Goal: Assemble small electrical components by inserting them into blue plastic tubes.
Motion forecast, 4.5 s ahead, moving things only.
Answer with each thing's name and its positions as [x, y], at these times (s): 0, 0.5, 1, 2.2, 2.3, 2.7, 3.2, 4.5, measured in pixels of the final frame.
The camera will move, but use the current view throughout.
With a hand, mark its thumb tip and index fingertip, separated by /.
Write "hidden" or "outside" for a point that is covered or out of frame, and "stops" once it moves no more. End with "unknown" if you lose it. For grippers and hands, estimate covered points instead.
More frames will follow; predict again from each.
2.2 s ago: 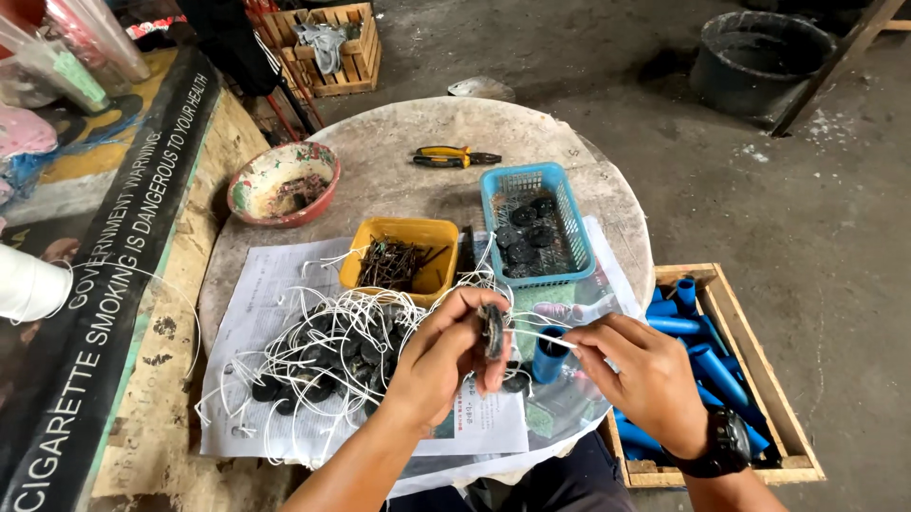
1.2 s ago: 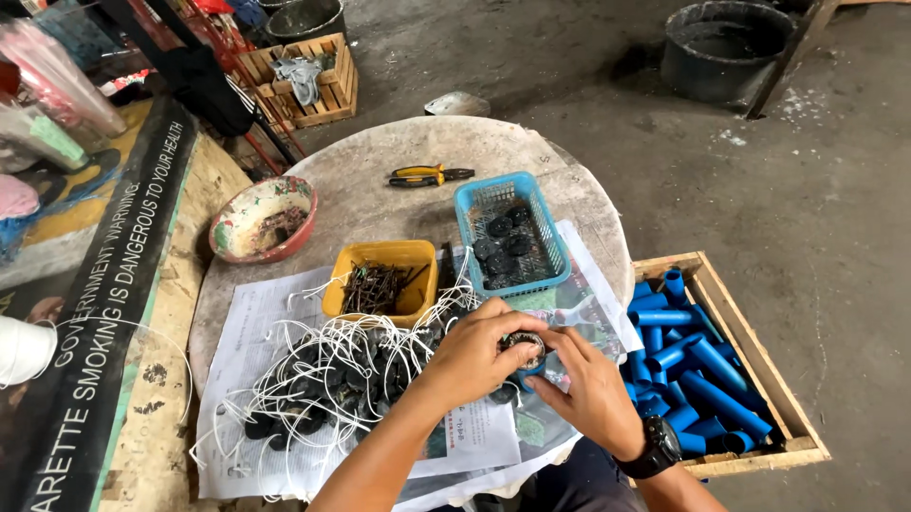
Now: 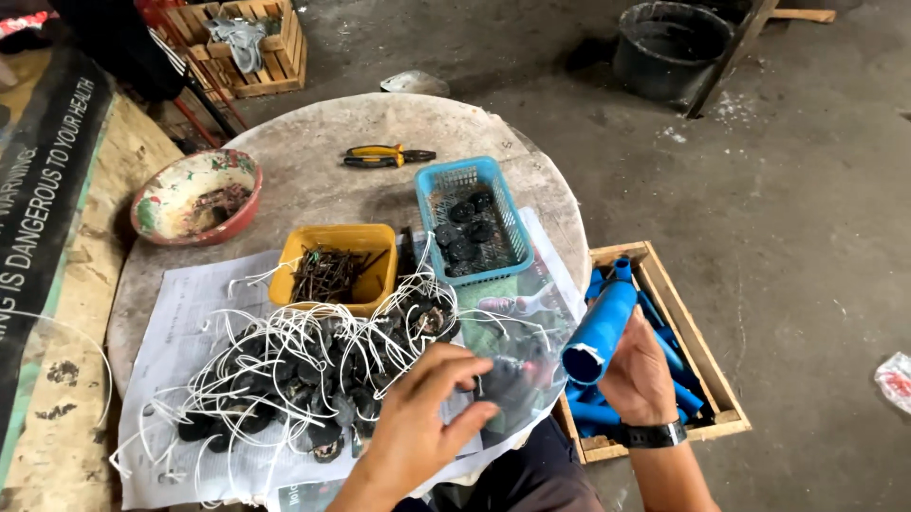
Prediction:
blue plastic tube: [599, 331] [543, 357] [504, 368] stops
left hand: [492, 407]/[486, 363] [514, 362]/[522, 357] [521, 354]/[526, 357] [489, 349]/[490, 344] [494, 357]/[492, 356] stops
right hand: [631, 309]/[606, 301] [579, 339]/[566, 356] [540, 394]/[542, 337] [511, 362]/[509, 367] [512, 362]/[509, 367] [510, 362]/[507, 367] [510, 358]/[509, 349] [511, 354]/[506, 356]

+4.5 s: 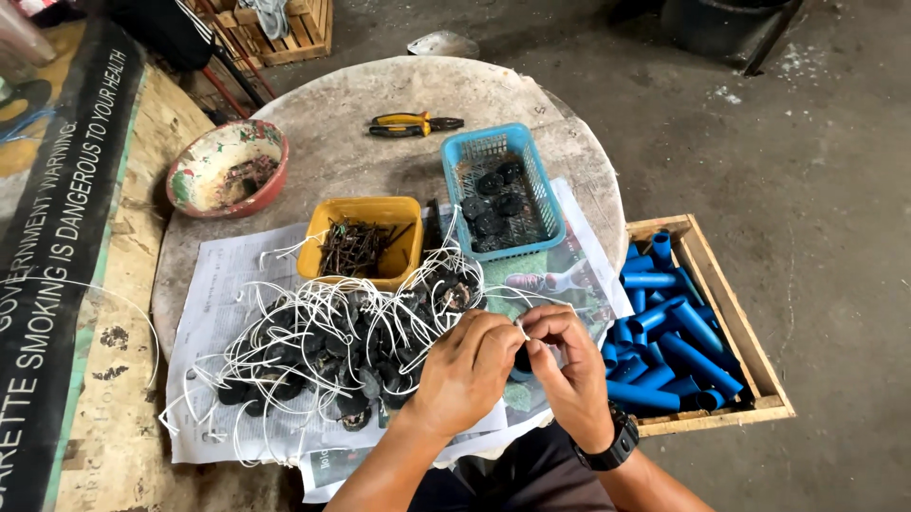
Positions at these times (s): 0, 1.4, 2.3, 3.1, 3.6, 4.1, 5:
left hand: [515, 337]/[516, 341] [507, 337]/[510, 346] [498, 332]/[505, 336] [500, 329]/[502, 336] [493, 329]/[494, 323] [501, 328]/[498, 334] [510, 337]/[507, 343]

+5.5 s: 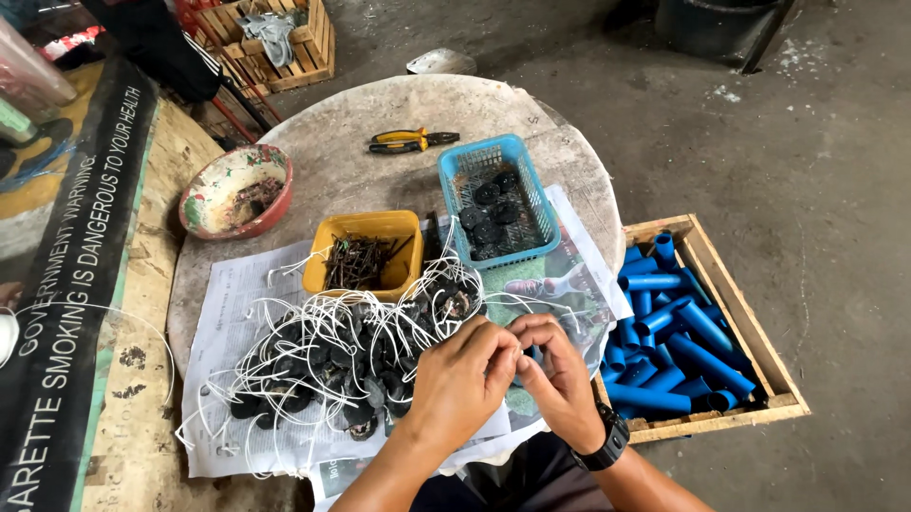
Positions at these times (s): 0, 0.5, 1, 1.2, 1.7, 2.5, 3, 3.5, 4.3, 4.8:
left hand: [511, 347]/[504, 355] [503, 345]/[500, 354] [500, 342]/[492, 348] [488, 336]/[485, 343] [487, 328]/[483, 328] [366, 231]/[367, 240] [390, 236]/[393, 235] [411, 311]/[413, 297] [512, 369]/[509, 367] [510, 363]/[508, 358]
right hand: [519, 357]/[516, 351] [517, 349]/[515, 358] [513, 348]/[511, 345] [513, 345]/[510, 346] [511, 358]/[507, 359] [501, 353]/[504, 357] [522, 356]/[525, 366] [539, 337]/[541, 343] [535, 331]/[537, 337] [533, 331]/[535, 337]

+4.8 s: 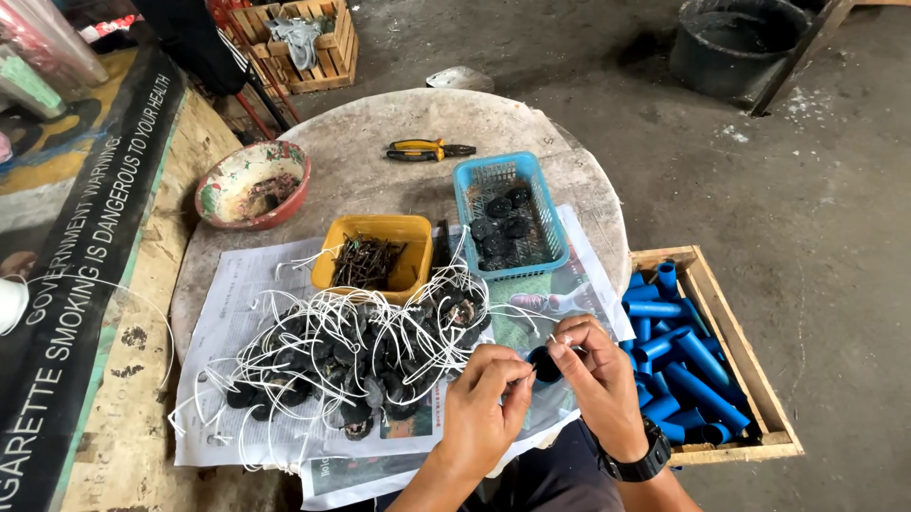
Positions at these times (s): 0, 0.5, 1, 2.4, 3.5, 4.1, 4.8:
blue plastic tube: [542, 367] [531, 367] [534, 377] [526, 386] [530, 400] [533, 394] [534, 375]
small rusty nail: [534, 367] [522, 367] [525, 377] [525, 379] [530, 396] [537, 398] hidden
left hand: [528, 375]/[526, 370] [501, 373]/[504, 376] [509, 388]/[521, 417] [508, 396]/[492, 418] [519, 414]/[499, 404] [520, 425]/[499, 413] [501, 414]/[479, 362]
right hand: [552, 346]/[553, 352] [541, 369]/[529, 360] [537, 386]/[540, 345] [533, 402]/[535, 353] [540, 417]/[544, 365] [554, 404]/[548, 372] [582, 369]/[570, 358]

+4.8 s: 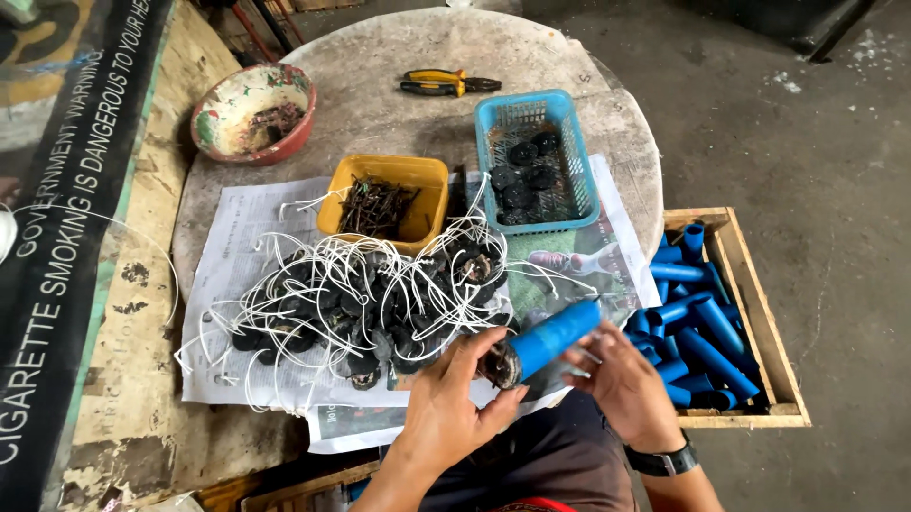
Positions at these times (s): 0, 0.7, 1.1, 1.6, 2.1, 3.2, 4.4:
blue plastic tube: [552, 338] [539, 347] [547, 345] [549, 347] [537, 357] [616, 426] [632, 405]
black disc with white string: [500, 366] [540, 333] [549, 333] [550, 334] [538, 344] [634, 385] [658, 371]
left hand: [521, 386]/[501, 330] [534, 359]/[529, 305] [529, 350]/[530, 308] [519, 331]/[530, 317] [528, 366]/[519, 322] [445, 414]/[428, 372] [455, 432]/[449, 402]
right hand: [607, 338]/[594, 325] [548, 360]/[553, 319] [546, 359]/[559, 308] [548, 360]/[558, 310] [536, 373]/[536, 323] [624, 422]/[614, 361] [649, 400]/[644, 359]

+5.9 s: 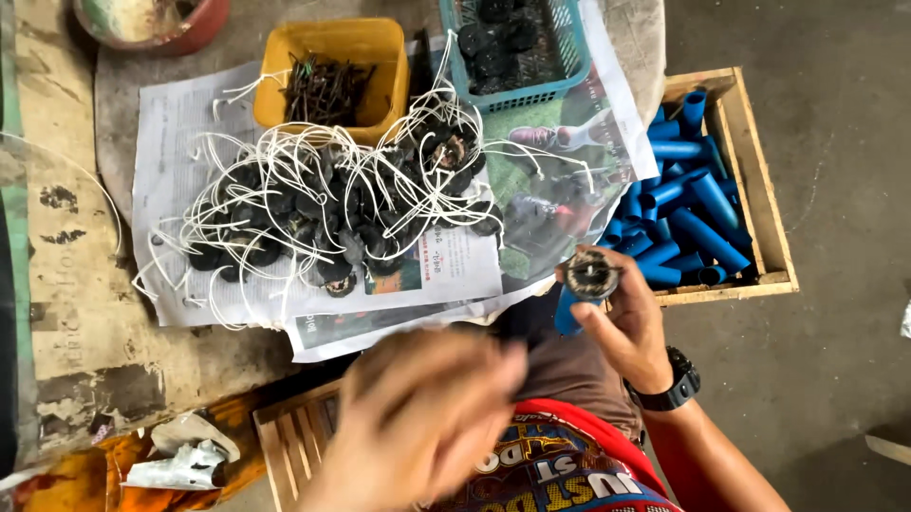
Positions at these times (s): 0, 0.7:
blue plastic tube: [575, 306] [560, 349]
black disc with white string: [591, 274] [530, 343]
left hand: [511, 386]/[486, 323] [541, 367]/[534, 311]
right hand: [578, 306]/[589, 251] [543, 376]/[542, 308]

